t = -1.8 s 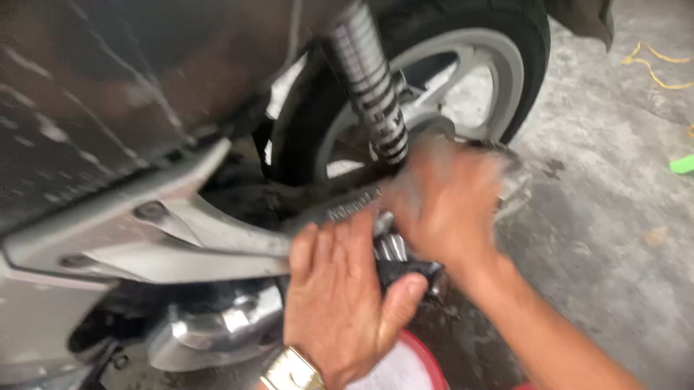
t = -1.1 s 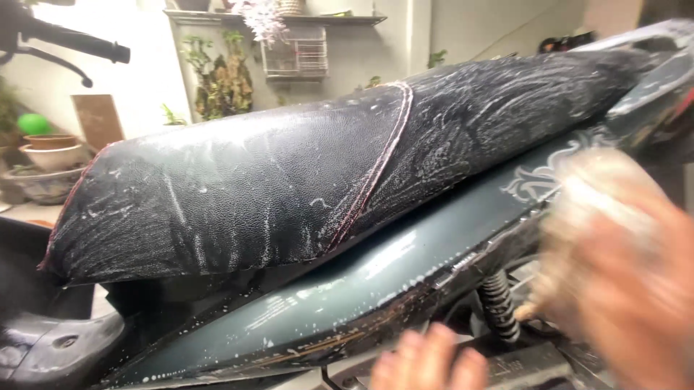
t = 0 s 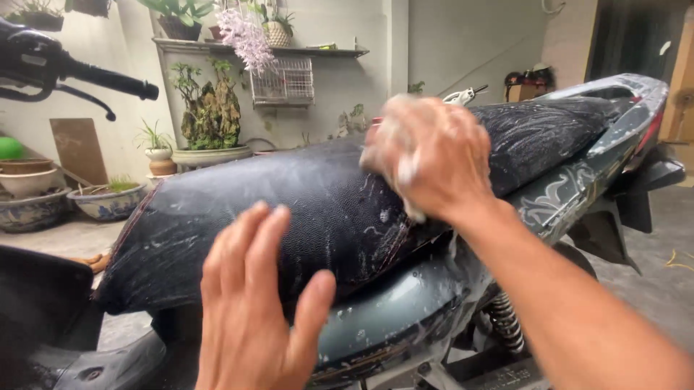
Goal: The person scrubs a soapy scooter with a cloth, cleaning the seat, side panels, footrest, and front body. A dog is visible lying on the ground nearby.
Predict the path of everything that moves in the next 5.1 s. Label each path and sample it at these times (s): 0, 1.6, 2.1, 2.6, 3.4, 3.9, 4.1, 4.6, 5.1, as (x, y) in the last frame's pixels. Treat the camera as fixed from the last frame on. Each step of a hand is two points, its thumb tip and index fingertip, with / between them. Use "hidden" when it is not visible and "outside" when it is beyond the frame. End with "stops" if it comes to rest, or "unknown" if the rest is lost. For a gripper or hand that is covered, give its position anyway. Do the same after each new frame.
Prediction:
beige washing cloth: (399, 152) (185, 360) (137, 380) outside outside outside outside outside outside
left hand: (327, 287)/(286, 220) (218, 365)/(183, 337) (165, 360)/(131, 358) outside outside outside outside outside outside

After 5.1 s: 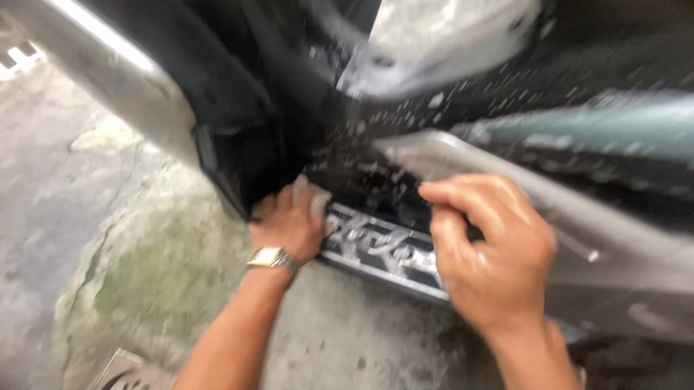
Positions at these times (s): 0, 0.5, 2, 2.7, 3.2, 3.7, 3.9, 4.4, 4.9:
beige washing cloth: (307, 203) (386, 237) (432, 258) (314, 84) (597, 95) (645, 187) outside (659, 277) outside
left hand: (325, 210)/(311, 185) (406, 221)/(385, 208) (349, 230)/(338, 191) (286, 167)/(305, 158) (351, 174)/(350, 150) (418, 208)/(377, 169) (405, 207)/(370, 172) (484, 278)/(448, 210) (601, 218)/(625, 135)
right hand: (446, 199)/(424, 197) (400, 295)/(415, 206) (415, 297)/(432, 243) (303, 141)/(291, 57) (501, 134)/(542, 82) (592, 227)/(594, 181) (655, 252)/outside (643, 310)/(596, 262) outside

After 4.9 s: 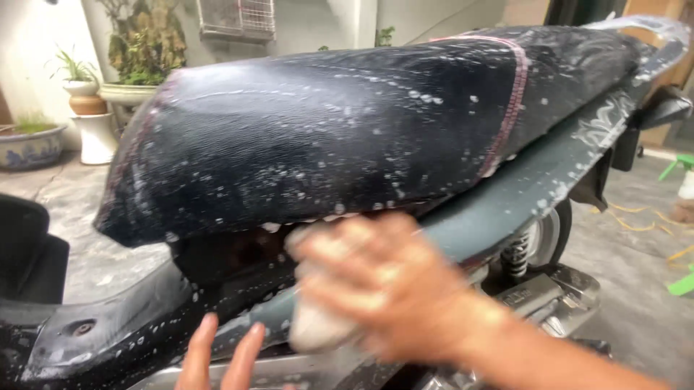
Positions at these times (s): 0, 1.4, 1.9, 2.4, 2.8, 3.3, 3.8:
beige washing cloth: (323, 292) (645, 64) (462, 79) (217, 112) (155, 161) hidden hidden
left hand: (283, 375)/(260, 328) (465, 261)/(495, 213) (420, 247)/(444, 206) (144, 226)/(103, 179) (19, 295)/(11, 243) unknown
right hand: (330, 322)/(311, 287) (648, 68)/(657, 38) (439, 120)/(449, 45) (188, 202)/(164, 112) (127, 211)/(122, 146) unknown

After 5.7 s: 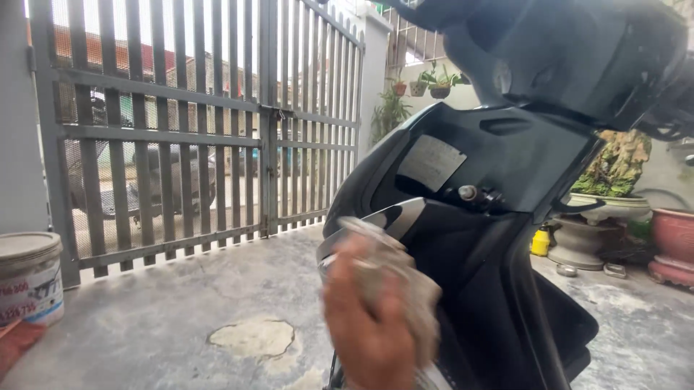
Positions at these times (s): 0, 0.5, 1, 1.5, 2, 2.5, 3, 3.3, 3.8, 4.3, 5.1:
beige washing cloth: (393, 287) (393, 204) (405, 174) (400, 132) outside outside outside outside outside outside outside
left hand: (389, 277)/(354, 242) (383, 169)/(359, 155) (392, 128)/(392, 131) (398, 79)/(382, 106) outside outside outside outside outside outside outside

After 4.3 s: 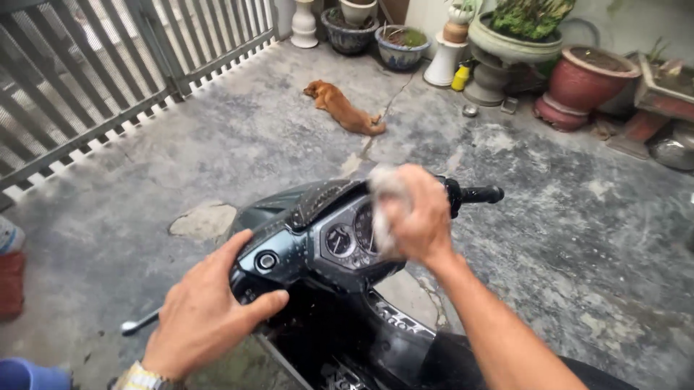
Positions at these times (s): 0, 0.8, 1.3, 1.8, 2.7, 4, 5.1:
beige washing cloth: (387, 206) (365, 186) (319, 238) (278, 251) (282, 228) (293, 176) (279, 180)
left hand: (285, 293)/(253, 231) (297, 312)/(248, 261) (308, 361)/(244, 310) (294, 386)/(230, 317) outside/(235, 341) (240, 174)/(270, 169) (265, 199)/(294, 165)
right hand: (397, 190)/(398, 170) (372, 175)/(372, 167) (328, 209)/(313, 191) (283, 247)/(283, 216) (268, 239)/(291, 199) (288, 169)/(310, 163) (268, 207)/(319, 212)

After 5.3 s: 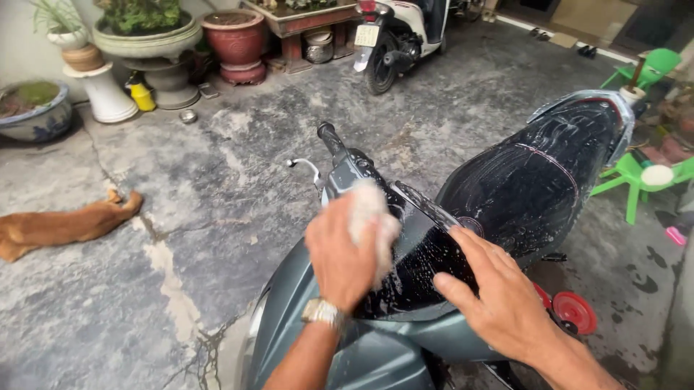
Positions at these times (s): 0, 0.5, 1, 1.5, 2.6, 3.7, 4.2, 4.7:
beige washing cloth: (371, 222) (379, 183) (369, 208) (313, 291) (286, 278) (294, 352) (217, 370) outside
left hand: (375, 227)/(351, 197) (404, 172)/(396, 160) (386, 224)/(358, 187) (326, 293)/(312, 263) (296, 286)/(274, 263) (294, 354)/(273, 346) (220, 360)/(231, 356) outside/(240, 389)
right hand: (441, 278)/(452, 229) (422, 291)/(451, 229) (412, 289)/(451, 229) (411, 287)/(452, 231) (330, 364)/(360, 318) (368, 365)/(398, 323) (371, 365)/(396, 320) (384, 358)/(410, 319)

